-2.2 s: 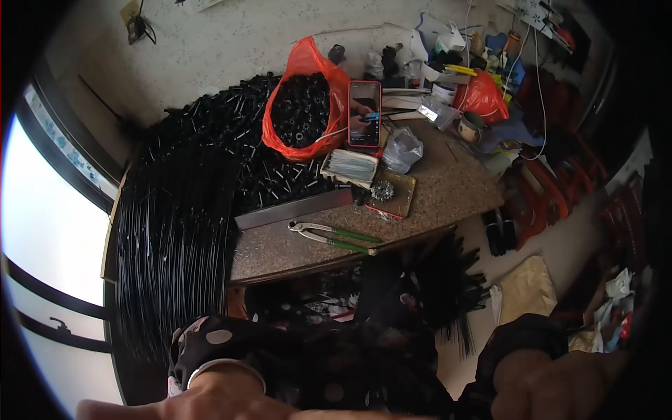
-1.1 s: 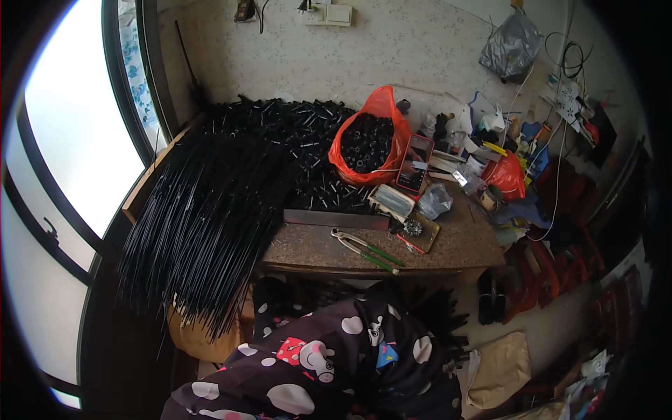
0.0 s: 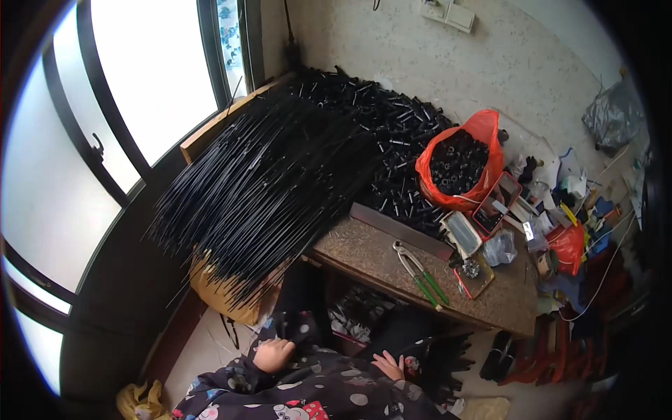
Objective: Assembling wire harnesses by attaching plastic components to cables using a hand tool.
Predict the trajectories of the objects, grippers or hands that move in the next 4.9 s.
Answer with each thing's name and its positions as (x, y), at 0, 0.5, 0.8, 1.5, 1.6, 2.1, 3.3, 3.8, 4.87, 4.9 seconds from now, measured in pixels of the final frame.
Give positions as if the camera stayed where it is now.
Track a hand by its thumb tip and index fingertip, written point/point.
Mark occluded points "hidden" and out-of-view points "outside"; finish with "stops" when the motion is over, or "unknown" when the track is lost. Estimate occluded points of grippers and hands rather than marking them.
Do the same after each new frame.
bundle of thin black rods: hidden hidden hidden hidden hidden (263, 157) (223, 16) (400, 21) (429, 173) (437, 173)
left hand: (292, 356)/(289, 350) (287, 246)/(284, 246) (281, 182)/(278, 178) (271, 189)/(263, 184) (266, 186)/(260, 182) (263, 189)/(250, 185) (189, 63)/(188, 86) (401, 84)/(399, 97) (403, 211)/(401, 203) (380, 208)/(376, 203)
right hand: (371, 376)/(370, 362) (401, 319)/(401, 313) (415, 286)/(411, 273) (424, 289)/(420, 276) (423, 287)/(419, 274) (425, 288)/(421, 275) (427, 287)/(424, 276) (440, 290)/(438, 281) (411, 261)/(412, 251) (421, 258)/(419, 250)

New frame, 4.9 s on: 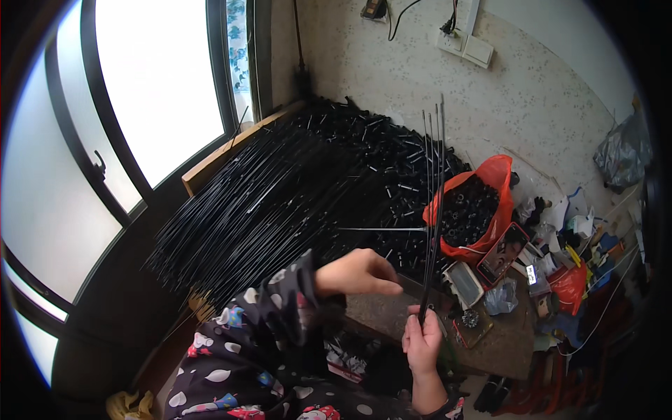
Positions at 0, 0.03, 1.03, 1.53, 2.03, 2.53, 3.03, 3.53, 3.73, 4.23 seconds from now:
bundle of thin black rods: (433, 231) (441, 232) (453, 254) (451, 251) (434, 240) (412, 310) (414, 312) (406, 305) (405, 303) (400, 300)
left hand: (402, 274)/(402, 263) (380, 267)/(375, 259) (268, 221)/(263, 217) (265, 172)/(273, 179) (445, 276)/(453, 275) (395, 347)/(407, 341) (400, 351)/(412, 342) (389, 341)/(406, 304) (376, 351)/(399, 346) (380, 349)/(402, 345)
right hand: (407, 320)/(408, 310) (417, 318)/(415, 310) (432, 334)/(426, 326) (430, 325)/(423, 318) (385, 351)/(394, 334) (446, 265)/(432, 267) (438, 277)/(412, 281) (489, 323)/(426, 315) (449, 299)/(425, 298) (430, 291)/(415, 292)

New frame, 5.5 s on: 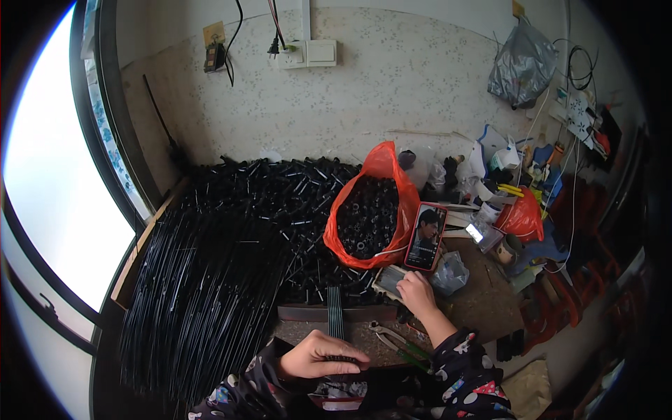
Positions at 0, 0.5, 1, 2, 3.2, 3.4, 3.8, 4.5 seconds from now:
left hand: (355, 369)/(367, 358) (353, 359)/(363, 345) (359, 362)/(365, 351) (373, 376)/(378, 363) (335, 387)/(342, 353) (335, 390)/(340, 353) stops
right hand: (399, 288)/(401, 286) (391, 289)/(392, 286) (395, 358)/(385, 350) (378, 366)/(362, 358) (359, 306)/(356, 304) (360, 306)/(356, 305) (356, 304)/(352, 302) (367, 309)/(362, 306)

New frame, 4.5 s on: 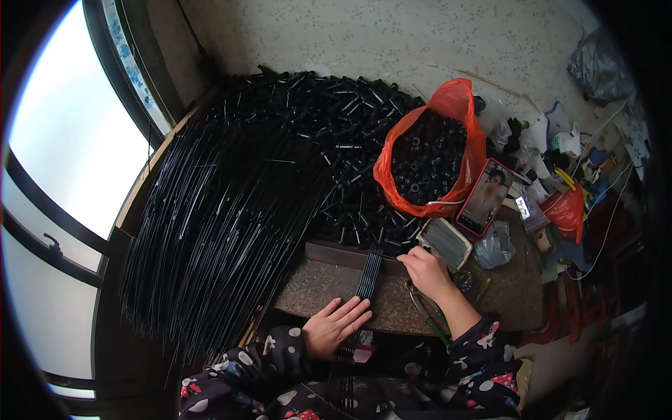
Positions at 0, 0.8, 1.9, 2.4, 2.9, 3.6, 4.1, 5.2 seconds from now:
bundle of thin black rods: (366, 286) (366, 291) (365, 293) (365, 300) (432, 416) (407, 324) (369, 342) (374, 351)
left hand: (353, 354)/(369, 311) (354, 359)/(369, 317) (352, 359)/(369, 316) (359, 364)/(366, 319) (373, 372)/(394, 351) (392, 353)/(421, 345) (395, 319)/(400, 308) (355, 196)/(349, 186)
right hand: (405, 263)/(401, 259) (422, 250)/(419, 245) (408, 260)/(405, 253) (378, 365)/(359, 309) unknown

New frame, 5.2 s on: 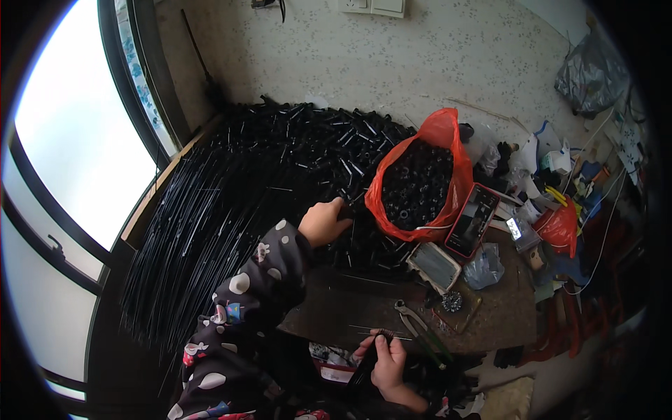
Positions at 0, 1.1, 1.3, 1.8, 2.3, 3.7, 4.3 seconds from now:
bundle of thin black rods: (365, 367) (358, 384) (356, 384) (355, 384) (351, 380) (341, 389) (342, 390)
long black plastic sleeve: hidden (314, 309) (321, 341) (325, 340) (318, 340) (313, 346) (345, 336)
short black plastic hub: hidden (328, 312) (349, 349) (355, 350) (351, 348) (342, 353) hidden
left hand: (349, 224)/(344, 215) (339, 320)/(339, 317) (339, 351)/(345, 340) (345, 357)/(350, 347) (342, 356)/(347, 342) (334, 363)/(339, 356) (354, 340)/(372, 329)
right hand: (379, 337)/(371, 333) (365, 356)/(363, 352) (370, 356)/(369, 351) (364, 359)/(370, 352) (359, 357)/(364, 350) (349, 365)/(335, 360) (349, 363)/(347, 361)

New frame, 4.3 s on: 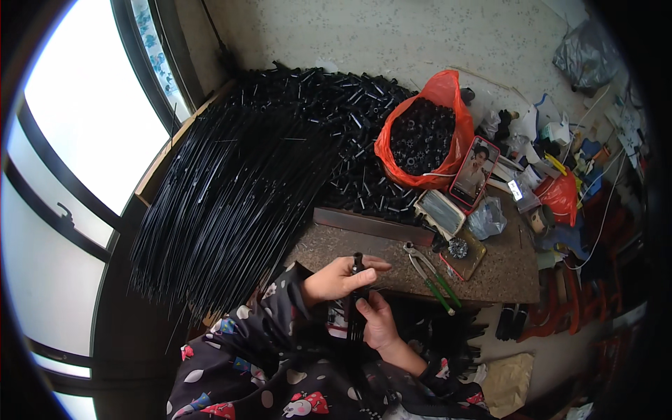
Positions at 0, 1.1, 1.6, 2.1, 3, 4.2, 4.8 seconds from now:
green-handled pincers: (430, 276) (430, 276) (430, 276) (430, 276) (430, 276) (430, 276) (407, 287)
bundle of thin black rods: (355, 328) (357, 329) (359, 337) (385, 378) (349, 325) (359, 298) (335, 248)
long black plastic sleeve: (358, 266) (357, 270) (378, 285) (370, 348) (356, 315) (364, 294) (351, 274)
left hand: (368, 266)/(384, 261) (361, 280)/(362, 277) (369, 312)/(369, 290) (354, 347)/(358, 339) (349, 335)/(365, 314) (387, 309)/(386, 289) (369, 308)/(351, 210)
right hand: (361, 300)/(359, 299) (363, 303)/(357, 299) (376, 308)/(369, 293) (362, 353)/(355, 337) (357, 330)/(360, 317) (403, 311)/(418, 295) (413, 332)/(420, 322)

